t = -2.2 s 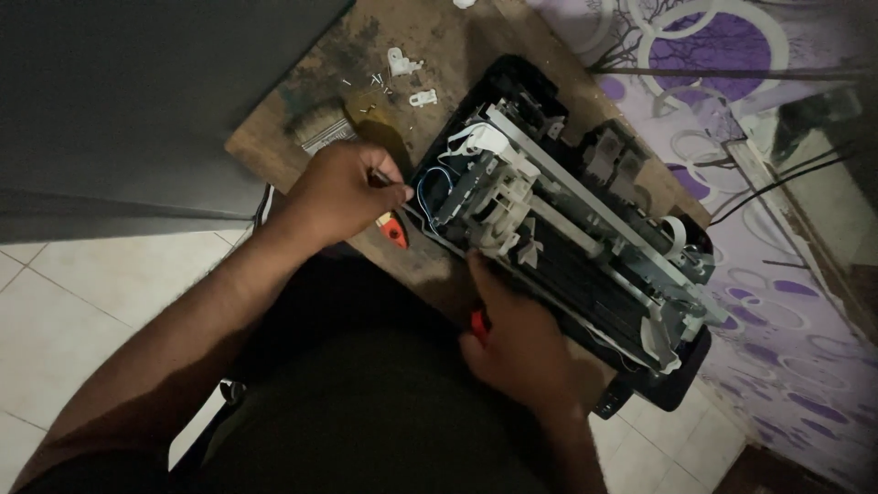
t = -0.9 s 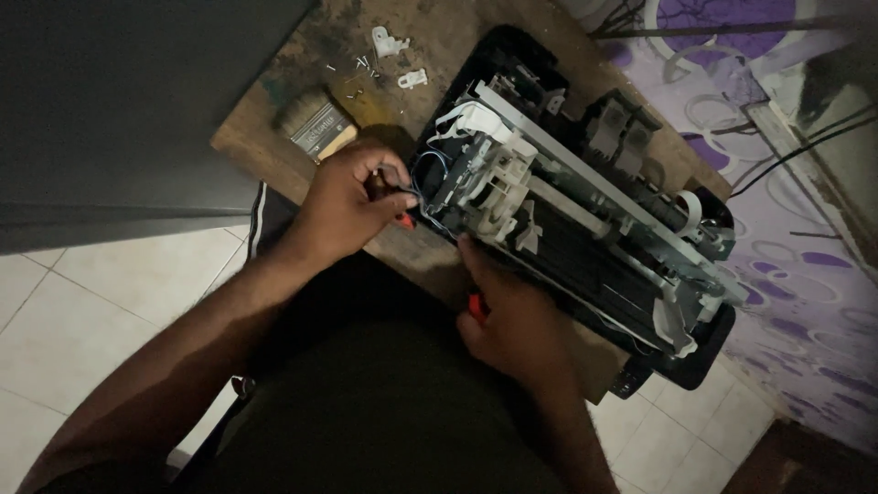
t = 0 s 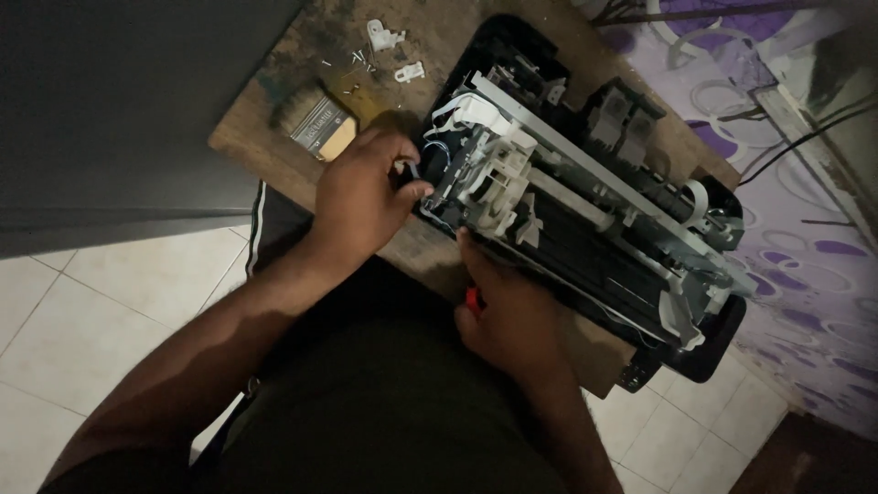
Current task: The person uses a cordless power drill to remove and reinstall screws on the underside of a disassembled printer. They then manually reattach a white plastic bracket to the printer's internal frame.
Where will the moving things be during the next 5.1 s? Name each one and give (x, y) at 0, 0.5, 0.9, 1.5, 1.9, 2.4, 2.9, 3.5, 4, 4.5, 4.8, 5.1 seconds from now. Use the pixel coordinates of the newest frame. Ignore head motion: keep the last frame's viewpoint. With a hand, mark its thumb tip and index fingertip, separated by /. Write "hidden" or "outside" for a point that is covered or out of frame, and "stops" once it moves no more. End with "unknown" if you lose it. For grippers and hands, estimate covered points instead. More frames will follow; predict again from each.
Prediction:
black and red screwdriver: (473, 299) (474, 296) (473, 296) (476, 303) (476, 304) (475, 304) (481, 318) (694, 390) (824, 416) (800, 371) (778, 387) (750, 423)
left hand: (428, 186)/(416, 160) (417, 207)/(386, 133) (423, 213)/(409, 200) (428, 216)/(420, 205) (409, 186)/(430, 149) (424, 156)/(413, 141) (432, 169)/(401, 107) (405, 170)/(401, 154) unknown
right hand: (464, 299)/(461, 224) (466, 306)/(458, 237) (463, 303)/(458, 233) (470, 310)/(465, 229) (467, 306)/(467, 223) (469, 314)/(470, 226) (474, 334)/(467, 245) (661, 382)/(803, 290) (872, 454)/outside (762, 471)/(759, 442) (813, 468)/(804, 435) (745, 429)/(853, 426)

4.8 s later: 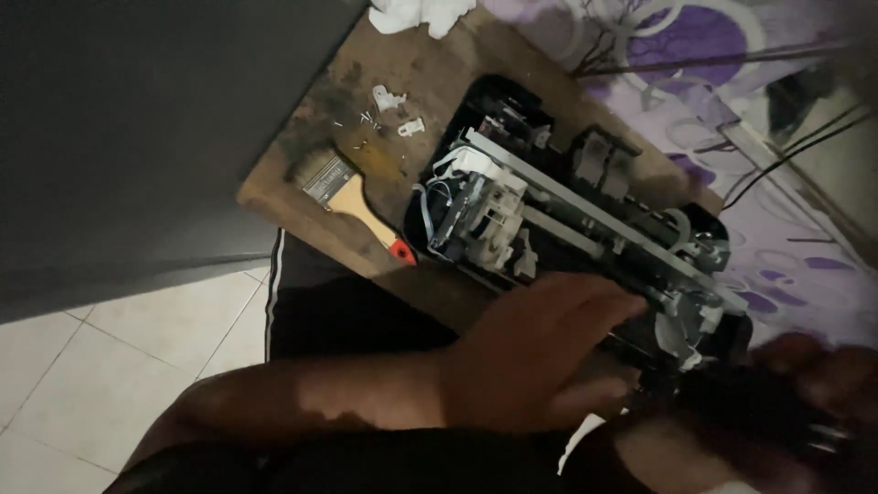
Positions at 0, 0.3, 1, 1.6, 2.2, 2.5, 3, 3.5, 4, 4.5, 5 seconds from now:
black and red screwdriver: (761, 409) (732, 442) (623, 371) (652, 323) (648, 321) (654, 320) (652, 314) (687, 317) (693, 324) (692, 317) (686, 308)
wooden paintbrush with red tip: (346, 195) (346, 195) (346, 195) (365, 223) (359, 228) (356, 234) (351, 236) (323, 191) stops
left hand: (625, 391)/(639, 304) (571, 385)/(593, 367) (468, 318)/(491, 274) (351, 167)/(351, 149) (350, 162)/(351, 162) (350, 163)/(354, 157) (349, 162)/(354, 158) (404, 181)/(411, 183) (450, 223)/(458, 216) (463, 230)/(470, 224) (464, 237)/(467, 226)
right hand: (800, 484)/(788, 453) (728, 448)/(819, 440) (562, 376)/(609, 317) (605, 326)/(651, 282) (604, 324)/(650, 280) (608, 324)/(657, 284) (611, 317)/(659, 276) (633, 317)/(692, 268) (612, 310)/(685, 273) (623, 317)/(685, 260) (625, 313)/(678, 259)

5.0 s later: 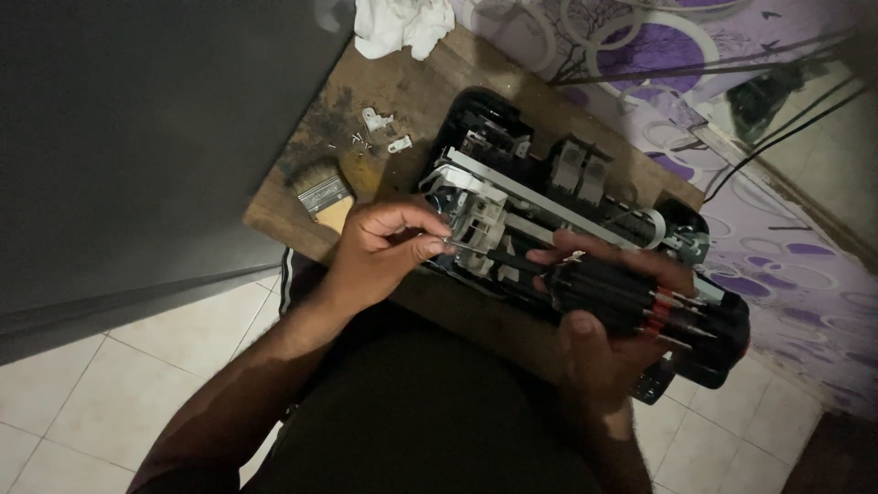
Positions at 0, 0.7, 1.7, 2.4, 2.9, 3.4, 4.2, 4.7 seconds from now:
black and red screwdriver: (631, 302) (625, 275) (531, 186) (510, 174) (499, 163) (494, 152) (484, 147) (480, 144)
small metal screw: (447, 243) (461, 225) hidden hidden hidden hidden hidden hidden
left hand: (447, 244)/(449, 234) (425, 185)/(429, 160) (448, 168)/(455, 154) (455, 164)/(459, 147) (454, 159)/(469, 139) (452, 186)/(473, 131) (475, 186)/(486, 102) (481, 189)/(496, 144)
right hand: (581, 308)/(626, 259) (568, 274)/(625, 230) (474, 200)/(511, 144) (457, 190)/(488, 132) (455, 182)/(479, 121) (441, 172)/(498, 136) (468, 182)/(451, 101) (464, 172)/(455, 113)

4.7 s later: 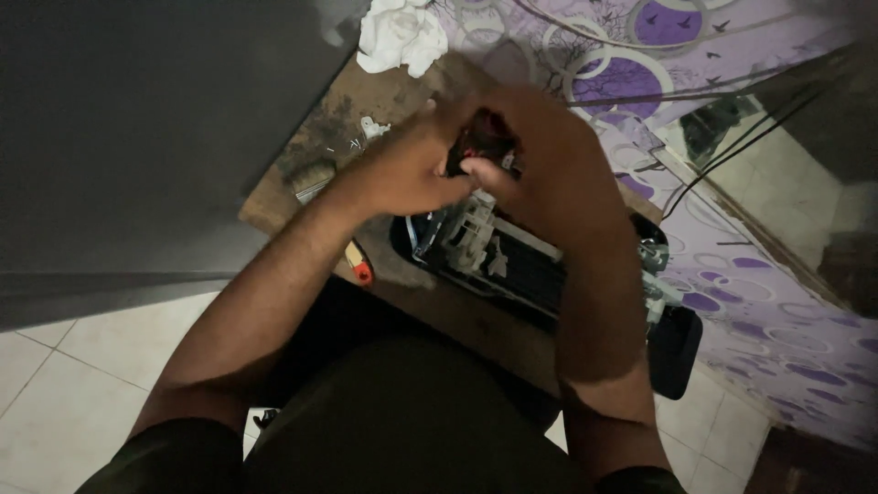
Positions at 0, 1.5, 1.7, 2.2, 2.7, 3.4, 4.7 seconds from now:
black and red screwdriver: (487, 140) (500, 139) (503, 135) (507, 139) (504, 142) (488, 147) (484, 149)
left hand: (483, 183)/(499, 142) (486, 174)/(506, 117) (486, 183)/(504, 126) (489, 177)/(499, 129) (479, 176)/(494, 140) (480, 184)/(496, 128) (486, 181)/(506, 132)
right hand: (473, 162)/(470, 109) (481, 167)/(491, 107) (470, 159)/(492, 109) (464, 166)/(500, 106) (460, 157)/(511, 123) (449, 168)/(479, 116) (458, 160)/(481, 105)

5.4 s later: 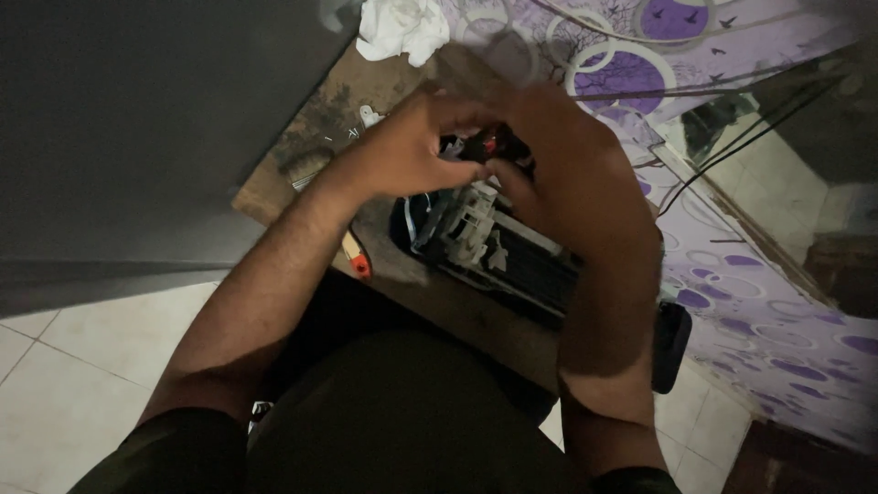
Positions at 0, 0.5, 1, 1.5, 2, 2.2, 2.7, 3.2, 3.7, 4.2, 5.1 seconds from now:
black and red screwdriver: (494, 144) (495, 151) (505, 133) (504, 133) (501, 131) (497, 144) (478, 274) (378, 83) (387, 49) (378, 54) (378, 54)
left hand: (494, 173)/(517, 128) (482, 167)/(511, 128) (398, 198)/(393, 199) (411, 199)/(404, 189) (368, 162)/(379, 154) (357, 150)/(367, 140) (436, 292)/(458, 214) (389, 117)/(354, 102) (385, 79)/(358, 64) (440, 105)/(451, 94) (387, 208)/(390, 176)
right hand: (491, 172)/(486, 105) (481, 180)/(480, 103) (473, 152)/(517, 128) (469, 143)/(510, 122) (464, 139)/(511, 129) (461, 158)/(499, 128) (452, 286)/(503, 243) (537, 316)/(553, 293) (542, 344)/(552, 326) (502, 375)/(509, 349) (654, 380)/(676, 372)

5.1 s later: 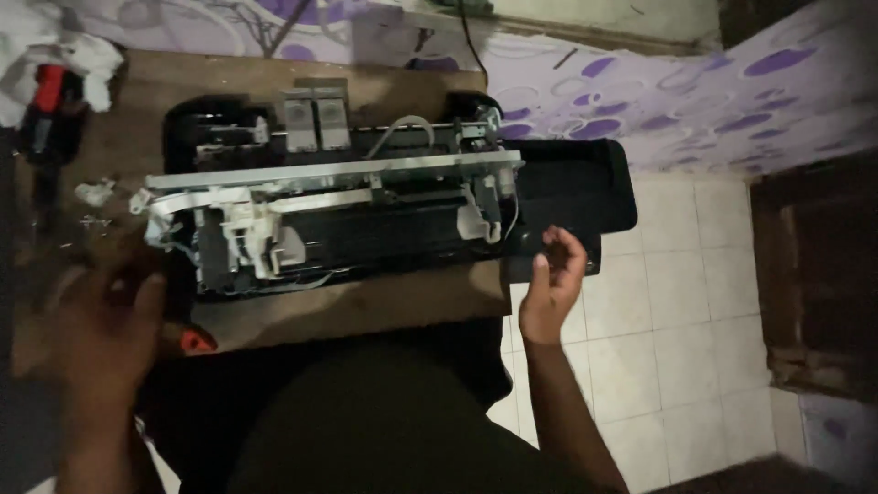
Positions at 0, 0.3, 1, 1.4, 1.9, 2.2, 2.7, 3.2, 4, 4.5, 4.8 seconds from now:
disassembled printer: (336, 199) (341, 197) (346, 196) (355, 191) (356, 196) (349, 195) (334, 193) (335, 196) (343, 207) stops
larger white plastic bracket: (95, 193) (95, 193) (95, 193) (95, 193) (95, 193) (95, 193) (95, 193) (95, 193) (95, 193) (88, 178) (103, 222)
left hand: (154, 277)/(133, 244) (190, 288)/(176, 258) (157, 317)/(133, 314) (188, 297)/(181, 259) (189, 289)/(187, 284) (181, 287)/(185, 276) (183, 276)/(185, 268) (171, 284)/(183, 291) (75, 235)/(57, 197) (89, 183)/(72, 177) (77, 217)/(94, 201)
right hand: (542, 255)/(559, 233) (543, 236)/(551, 212) (539, 245)/(536, 207) (539, 247)/(539, 208) (505, 242)/(527, 207) (504, 240)/(526, 208) (503, 238)/(524, 212) (502, 236)/(518, 208) (506, 248)/(518, 227) (501, 250)/(514, 225) (503, 250)/(524, 226)

